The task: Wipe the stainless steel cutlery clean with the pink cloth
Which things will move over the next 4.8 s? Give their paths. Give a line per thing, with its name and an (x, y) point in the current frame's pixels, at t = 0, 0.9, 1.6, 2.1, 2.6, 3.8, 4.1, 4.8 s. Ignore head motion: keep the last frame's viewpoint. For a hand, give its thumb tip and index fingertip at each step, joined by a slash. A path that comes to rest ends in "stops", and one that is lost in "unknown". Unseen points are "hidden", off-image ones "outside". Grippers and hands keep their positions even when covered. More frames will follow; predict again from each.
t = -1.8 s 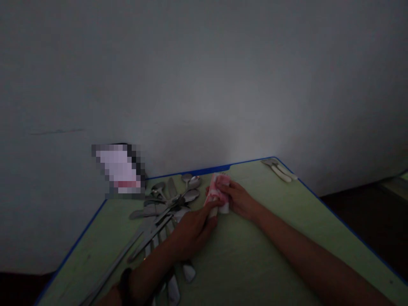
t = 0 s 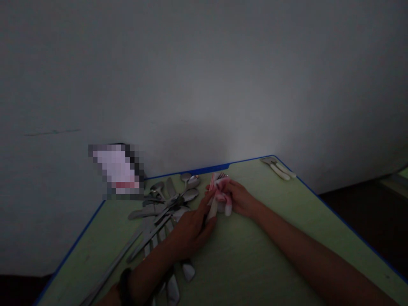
pink and white cloth: (221, 194) (219, 187) (221, 188) (223, 184) stops
fork with cream handle: (215, 199) (216, 198) (216, 195) (220, 196) (218, 193) (219, 191) (217, 191) (220, 193)
left hand: (215, 219)/(214, 190) (215, 215)/(218, 195) (211, 218)/(219, 217) (216, 227)/(221, 229) (211, 214)/(214, 201) (213, 214)/(209, 223) (213, 213)/(211, 222) (215, 219)/(207, 231)
right hand: (221, 192)/(217, 186) (223, 175)/(216, 178) (221, 178)/(213, 186) (231, 171)/(222, 173) (226, 173)/(217, 183) (227, 173)/(217, 184) (224, 176)/(215, 185) (230, 171)/(221, 176)

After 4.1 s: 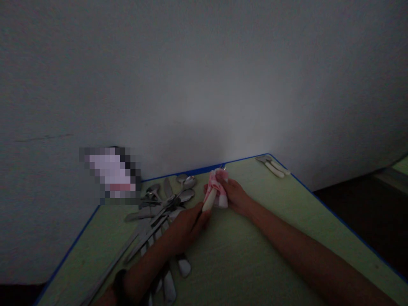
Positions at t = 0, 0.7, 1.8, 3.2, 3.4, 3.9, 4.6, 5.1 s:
pink and white cloth: (218, 185) (218, 183) (219, 182) (216, 207) (215, 211) stops
fork with cream handle: (213, 190) (216, 192) (216, 191) (203, 197) (202, 200) stops
left hand: (210, 213)/(207, 221) (211, 219)/(204, 230) (211, 219)/(206, 228) (198, 202)/(199, 211) (201, 202)/(201, 213) (199, 204)/(200, 217) stops
right hand: (219, 176)/(211, 185) (225, 171)/(217, 176) (226, 169)/(216, 176) (206, 204)/(206, 208) (206, 211)/(211, 217) (208, 214)/(209, 216) stops

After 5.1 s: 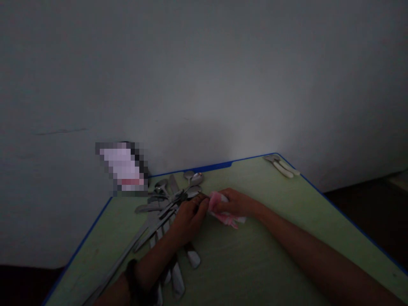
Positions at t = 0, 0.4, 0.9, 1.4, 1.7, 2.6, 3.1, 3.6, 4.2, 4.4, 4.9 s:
pink and white cloth: (222, 210) (222, 209) (222, 210) (222, 202) (225, 202) (228, 190) (226, 188) (232, 181) (227, 182) stops
fork with cream handle: (208, 199) (208, 198) (208, 198) (204, 196) (206, 195) (205, 196) (200, 195) (222, 196) (220, 195) (218, 194) (218, 192)
left hand: (208, 201)/(210, 212) (208, 200)/(210, 211) (208, 200)/(211, 211) (193, 189)/(195, 199) (198, 192)/(198, 185) (204, 199)/(193, 190) (204, 197)/(190, 194) (214, 218)/(219, 207) (220, 215)/(214, 219) (217, 214)/(209, 221) (216, 212)/(209, 221)
right hand: (214, 211)/(215, 213) (214, 210)/(214, 213) (214, 210)/(215, 213) (216, 204)/(215, 206) (221, 202)/(217, 204) (225, 183)/(222, 190) (223, 176)/(217, 187) (231, 167)/(224, 172) (228, 170)/(218, 176) (229, 169)/(217, 177) (228, 170)/(218, 179)

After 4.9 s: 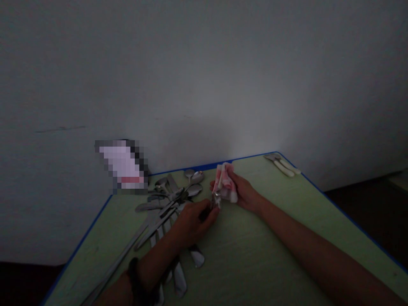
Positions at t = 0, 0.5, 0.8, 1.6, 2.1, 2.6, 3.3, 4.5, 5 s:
pink and white cloth: (225, 182) (223, 181) (227, 178) (224, 183) (224, 185) (233, 177) (228, 184) (227, 186) (232, 180)
left hand: (217, 211)/(209, 219) (215, 208)/(210, 220) (217, 212)/(210, 223) (216, 206)/(214, 218) (214, 210)/(207, 225) (217, 212)/(211, 224) (218, 217)/(213, 222) (217, 220)/(213, 221) (215, 212)/(211, 225)
right hand: (229, 168)/(218, 178) (229, 168)/(218, 176) (238, 163)/(224, 168) (219, 186)/(214, 186) (221, 179)/(216, 183) (236, 165)/(231, 168) (222, 180)/(221, 183) (224, 180)/(215, 186) (235, 167)/(225, 174)

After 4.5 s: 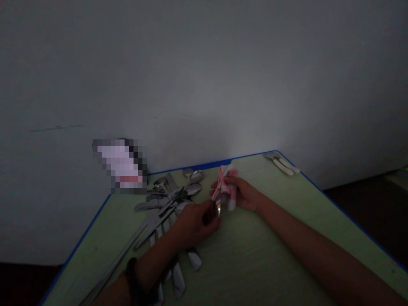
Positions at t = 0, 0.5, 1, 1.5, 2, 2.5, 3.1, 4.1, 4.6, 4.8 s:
right hand: (223, 179)/(214, 185) (234, 166)/(224, 173) (223, 174)/(218, 184) (232, 165)/(220, 177) (223, 173)/(216, 180) (227, 169)/(219, 176) (225, 172)/(218, 178) stops

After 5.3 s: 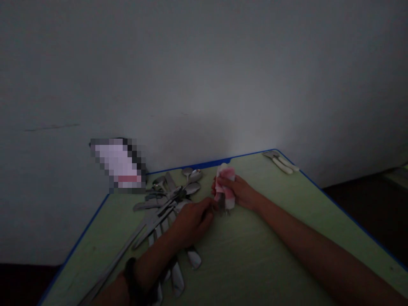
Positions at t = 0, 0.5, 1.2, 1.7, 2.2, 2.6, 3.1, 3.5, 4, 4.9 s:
pink and white cloth: (224, 184) (224, 182) (226, 181) (227, 181) (227, 182) (226, 182) (222, 183) (227, 181) (230, 178) (223, 190)
fork with cream handle: (221, 196) (222, 196) (219, 191) (218, 188) (218, 188) (217, 188) (215, 192) (217, 189) (214, 188) (197, 189)
left hand: (210, 213)/(217, 212) (219, 214)/(215, 215) (213, 211)/(206, 219) (212, 208)/(209, 216) (211, 210)/(210, 217) (209, 207)/(209, 218) (214, 203)/(210, 219) (212, 202)/(207, 221) (203, 197)/(202, 216) (204, 192)/(204, 202)
right hand: (219, 179)/(215, 183) (225, 169)/(215, 177) (230, 164)/(215, 178) (226, 167)/(215, 182) (224, 168)/(217, 180) (224, 169)/(217, 180) (216, 188)/(211, 187) (228, 166)/(220, 175) (230, 164)/(224, 171) (219, 181)/(215, 187)

